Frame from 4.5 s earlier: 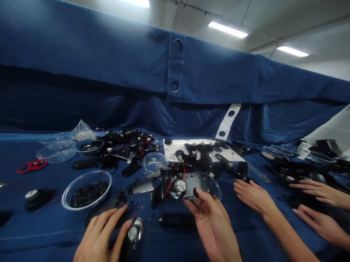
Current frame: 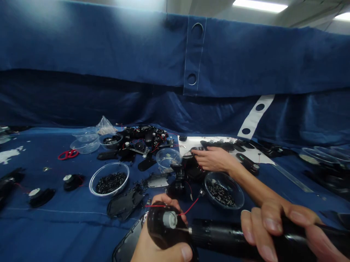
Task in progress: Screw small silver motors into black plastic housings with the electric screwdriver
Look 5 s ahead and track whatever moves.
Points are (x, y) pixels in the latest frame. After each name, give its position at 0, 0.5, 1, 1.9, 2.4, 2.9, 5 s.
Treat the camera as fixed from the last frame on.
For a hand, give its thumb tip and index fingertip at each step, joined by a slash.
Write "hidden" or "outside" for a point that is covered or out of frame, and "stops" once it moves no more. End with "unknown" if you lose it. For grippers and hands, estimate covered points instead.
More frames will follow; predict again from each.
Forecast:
black electric screwdriver: hidden outside outside outside (290, 205) (209, 236) (209, 236)
black housing with silver motor: (167, 227) (204, 184) (224, 170) (213, 158) (187, 187) (170, 214) (157, 187)
left hand: (188, 248)/(172, 204) (231, 203)/(209, 176) (247, 189)/(226, 164) (229, 167)/(215, 153) (176, 161)/(186, 159) (157, 186)/(176, 183) (146, 175)/(168, 175)

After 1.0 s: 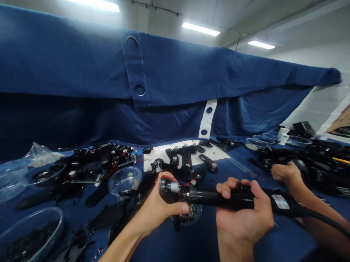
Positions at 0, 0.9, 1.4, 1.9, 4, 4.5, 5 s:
black electric screwdriver: (241, 199) (247, 191) outside outside stops
black housing with silver motor: (170, 189) (164, 175) (129, 225) outside (69, 253) outside outside
left hand: (190, 208)/(175, 180) (178, 182)/(167, 168) (113, 195)/(134, 184) (81, 243)/(117, 224) (52, 238)/(91, 225) outside/(86, 233) unknown

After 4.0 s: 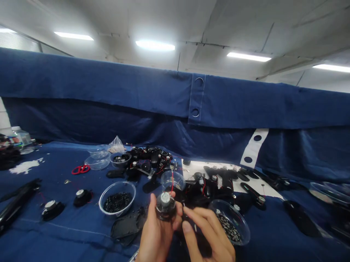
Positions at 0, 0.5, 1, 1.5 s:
black housing with silver motor: (166, 206) (166, 215) (122, 236) (72, 261)
black housing with silver motor: hidden hidden (150, 259) (154, 249)
left hand: (157, 194)/(175, 195) (156, 204)/(166, 201) unknown
right hand: (187, 225)/(182, 211) (171, 217)/(170, 227) (203, 220)/(199, 211) outside/(139, 249)

